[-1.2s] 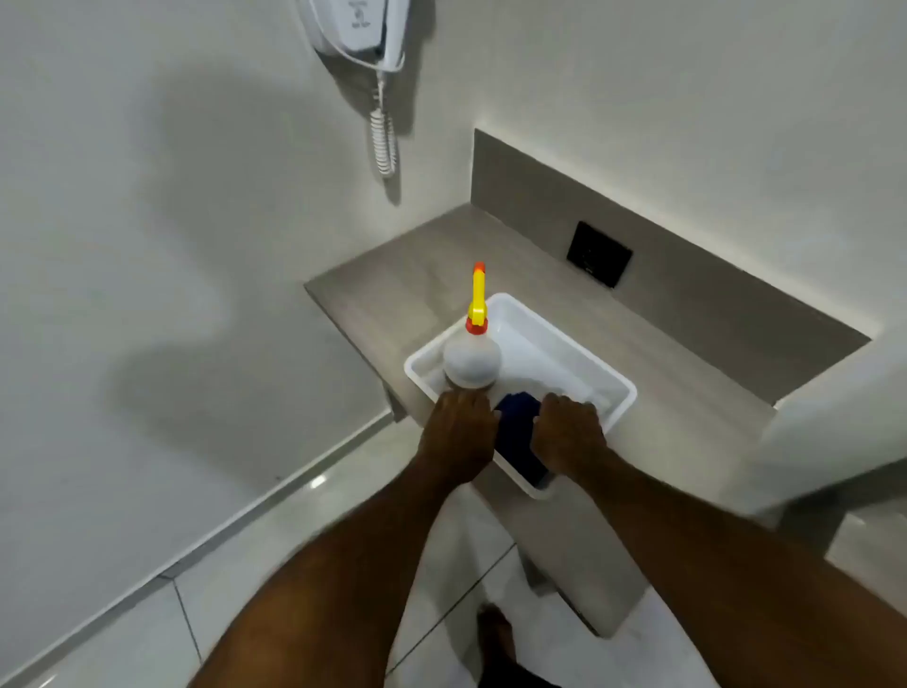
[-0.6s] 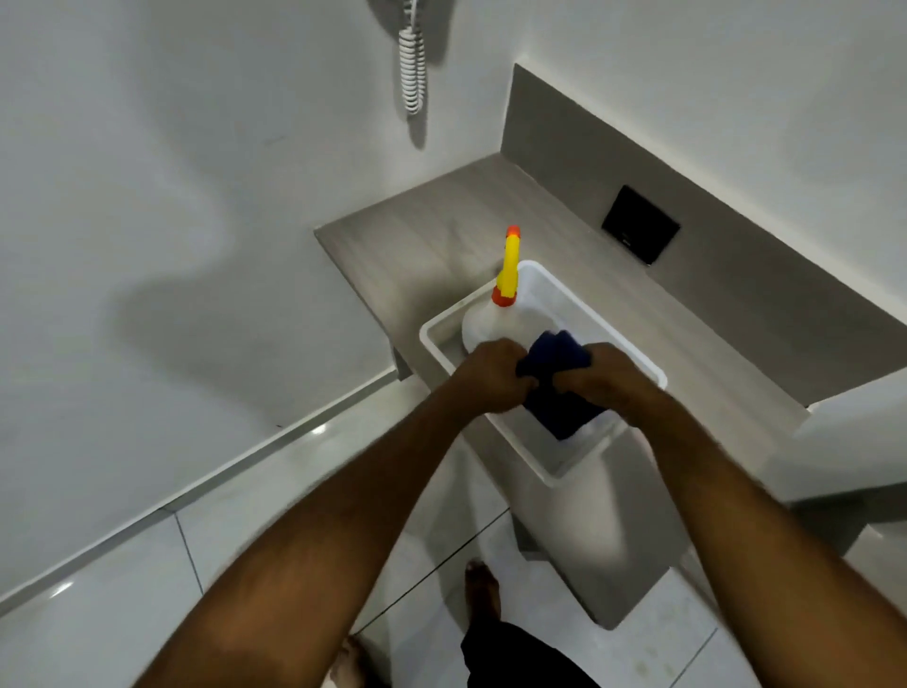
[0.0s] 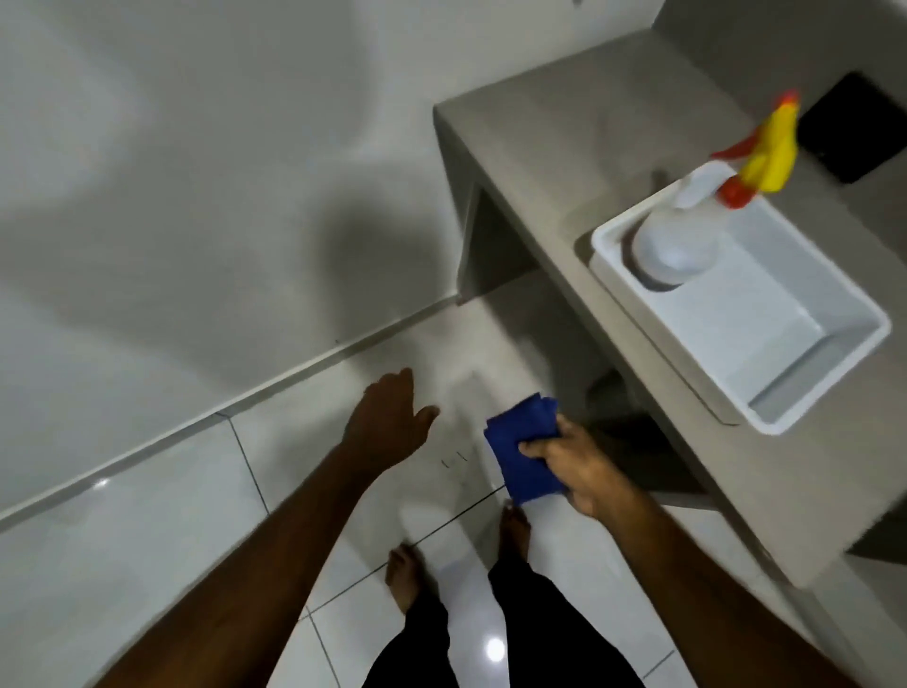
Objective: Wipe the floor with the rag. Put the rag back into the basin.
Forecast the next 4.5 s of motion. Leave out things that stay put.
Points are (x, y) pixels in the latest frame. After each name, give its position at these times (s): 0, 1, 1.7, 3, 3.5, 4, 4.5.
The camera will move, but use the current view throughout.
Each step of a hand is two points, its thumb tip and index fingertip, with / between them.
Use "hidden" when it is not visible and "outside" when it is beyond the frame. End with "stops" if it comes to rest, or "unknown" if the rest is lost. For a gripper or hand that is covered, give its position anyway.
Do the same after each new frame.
dark blue rag: (524, 447) (467, 475) (432, 412) (491, 424) (467, 477) (428, 490) (518, 488)
left hand: (437, 409)/(403, 370) (398, 497)/(379, 449) (398, 497)/(379, 449) (398, 499)/(380, 450) (397, 495)/(379, 454) (398, 482)/(412, 502) (502, 473)/(518, 415)
right hand: (522, 458)/(519, 428) (456, 490)/(461, 468) (428, 431)/(423, 411) (485, 435)/(483, 417) (460, 499)/(461, 475) (436, 512)/(421, 479) (555, 576)/(626, 416)

